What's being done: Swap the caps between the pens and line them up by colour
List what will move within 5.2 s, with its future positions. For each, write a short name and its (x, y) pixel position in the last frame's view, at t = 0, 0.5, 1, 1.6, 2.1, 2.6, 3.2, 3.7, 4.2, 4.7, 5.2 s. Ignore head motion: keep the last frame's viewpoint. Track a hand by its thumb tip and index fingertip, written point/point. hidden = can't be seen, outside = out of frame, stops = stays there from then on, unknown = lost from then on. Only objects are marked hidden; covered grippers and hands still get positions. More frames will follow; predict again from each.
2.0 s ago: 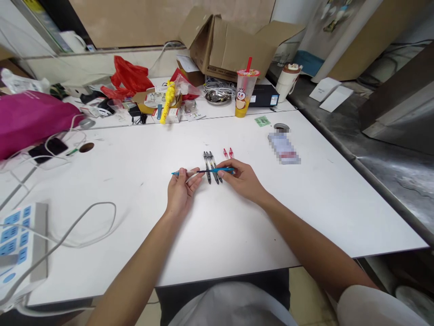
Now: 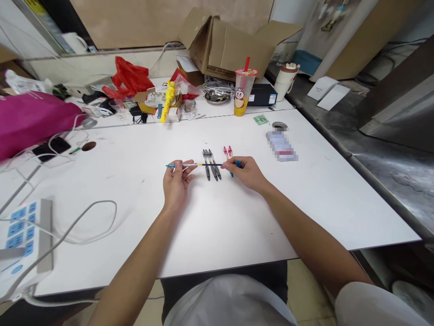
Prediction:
blue gel pen: (193, 165) (197, 166) (195, 166) (200, 169) (202, 170) (201, 171) (201, 171) (195, 172) (198, 174) (222, 160) (221, 155)
left hand: (179, 160)/(182, 164) (188, 161)/(188, 166) (183, 160)/(183, 165) (190, 163)/(189, 167) (196, 165)/(194, 168) (196, 166)/(193, 167) (194, 165)/(193, 168) (192, 166)/(181, 157) (197, 167)/(187, 154) (213, 180)/(214, 169) (220, 182)/(218, 165)
right hand: (222, 164)/(223, 170) (220, 164)/(220, 174) (220, 168)/(218, 167) (219, 175)/(210, 171) (215, 173)/(214, 171) (215, 173)/(216, 174) (213, 175)/(215, 179) (215, 171)/(213, 181) (208, 190)/(219, 196) (222, 171)/(232, 182) (221, 179)/(212, 163)

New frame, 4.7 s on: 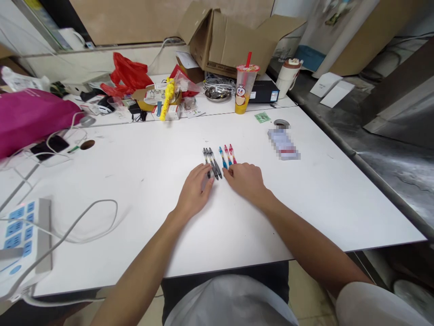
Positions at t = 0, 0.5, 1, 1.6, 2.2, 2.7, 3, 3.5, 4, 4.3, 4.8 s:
black gel pen: (216, 163) (216, 163) (216, 163) (213, 163) (207, 155) (192, 167) (198, 166) (201, 166) (200, 167) (200, 166) (194, 163)
left hand: (214, 179)/(214, 167) (221, 181)/(219, 163) (217, 179)/(217, 162) (215, 179)/(215, 160) (212, 168)/(205, 152) (197, 159)/(198, 163) (193, 159)/(197, 163) (195, 160)/(196, 164) (194, 160)/(197, 165) (191, 159)/(194, 166) (180, 159)/(183, 164)
right hand: (223, 170)/(233, 181) (222, 178)/(213, 161) (222, 177)/(214, 162) (224, 169)/(216, 164) (229, 160)/(224, 154) (211, 174)/(216, 191) (213, 173)/(213, 175) (216, 172)/(217, 162) (215, 171)/(214, 166) (216, 173)/(214, 166) (227, 164)/(220, 161)

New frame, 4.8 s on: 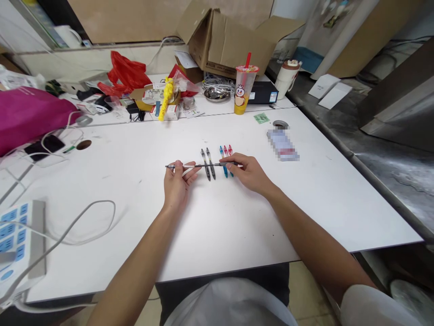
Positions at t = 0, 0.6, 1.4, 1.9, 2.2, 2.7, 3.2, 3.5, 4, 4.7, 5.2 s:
black gel pen: (194, 166) (194, 166) (193, 164) (195, 165) (201, 168) (202, 169) (203, 170) (203, 170) (200, 171) (196, 176) (198, 173)
left hand: (179, 160)/(182, 165) (181, 157)/(182, 163) (182, 157)/(184, 163) (183, 158)/(185, 164) (189, 160)/(189, 165) (197, 163)/(195, 165) (192, 161)/(193, 167) (196, 162)/(194, 167) (195, 162)/(192, 167) (192, 163)/(186, 152) (196, 163)/(184, 151)
right hand: (227, 165)/(220, 162) (219, 166)/(220, 169) (222, 166)/(222, 170) (222, 167)/(219, 165) (219, 172)/(214, 169) (216, 171)/(216, 174) (214, 171)/(219, 180) (215, 170)/(219, 187) (212, 174)/(216, 188) (215, 174)/(221, 185) (207, 192)/(218, 199)

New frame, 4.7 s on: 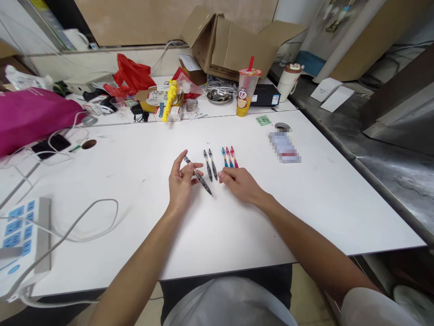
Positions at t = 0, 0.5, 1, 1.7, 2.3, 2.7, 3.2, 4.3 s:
black gel pen: (199, 177) (200, 174) (222, 162) stops
smartphone: (285, 148) (285, 148) (285, 148) (284, 146) (325, 204) (280, 284) (227, 273) (229, 272)
left hand: (195, 163)/(189, 153) (199, 164)/(187, 151) (200, 167)/(201, 164) (200, 167)/(202, 168) (212, 203)/(222, 212) (221, 284)/(225, 276) (217, 245)/(217, 248) (221, 253)/(223, 249)
right hand: (217, 174)/(223, 186) (209, 192)/(219, 199) (222, 173)/(229, 185) (274, 155)/(292, 146) (306, 207)/(313, 185) (285, 305)/(269, 267) (223, 273)/(224, 270) (225, 261)/(220, 256)

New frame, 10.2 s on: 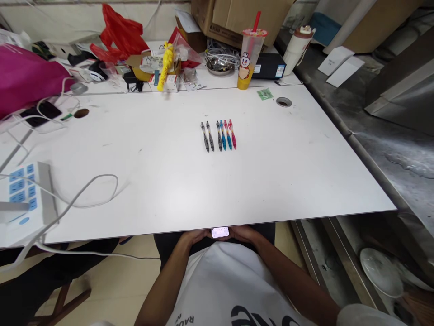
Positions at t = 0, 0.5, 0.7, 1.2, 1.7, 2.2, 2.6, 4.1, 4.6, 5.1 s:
right hand: (218, 221)/(212, 223) (219, 222)/(212, 223) (219, 228)/(212, 222) (219, 222)/(213, 222) (219, 219)/(213, 222) (222, 230)/(215, 222) (219, 218)/(212, 221) (220, 231)/(216, 223) (217, 227)/(215, 222) (219, 218)/(213, 222)

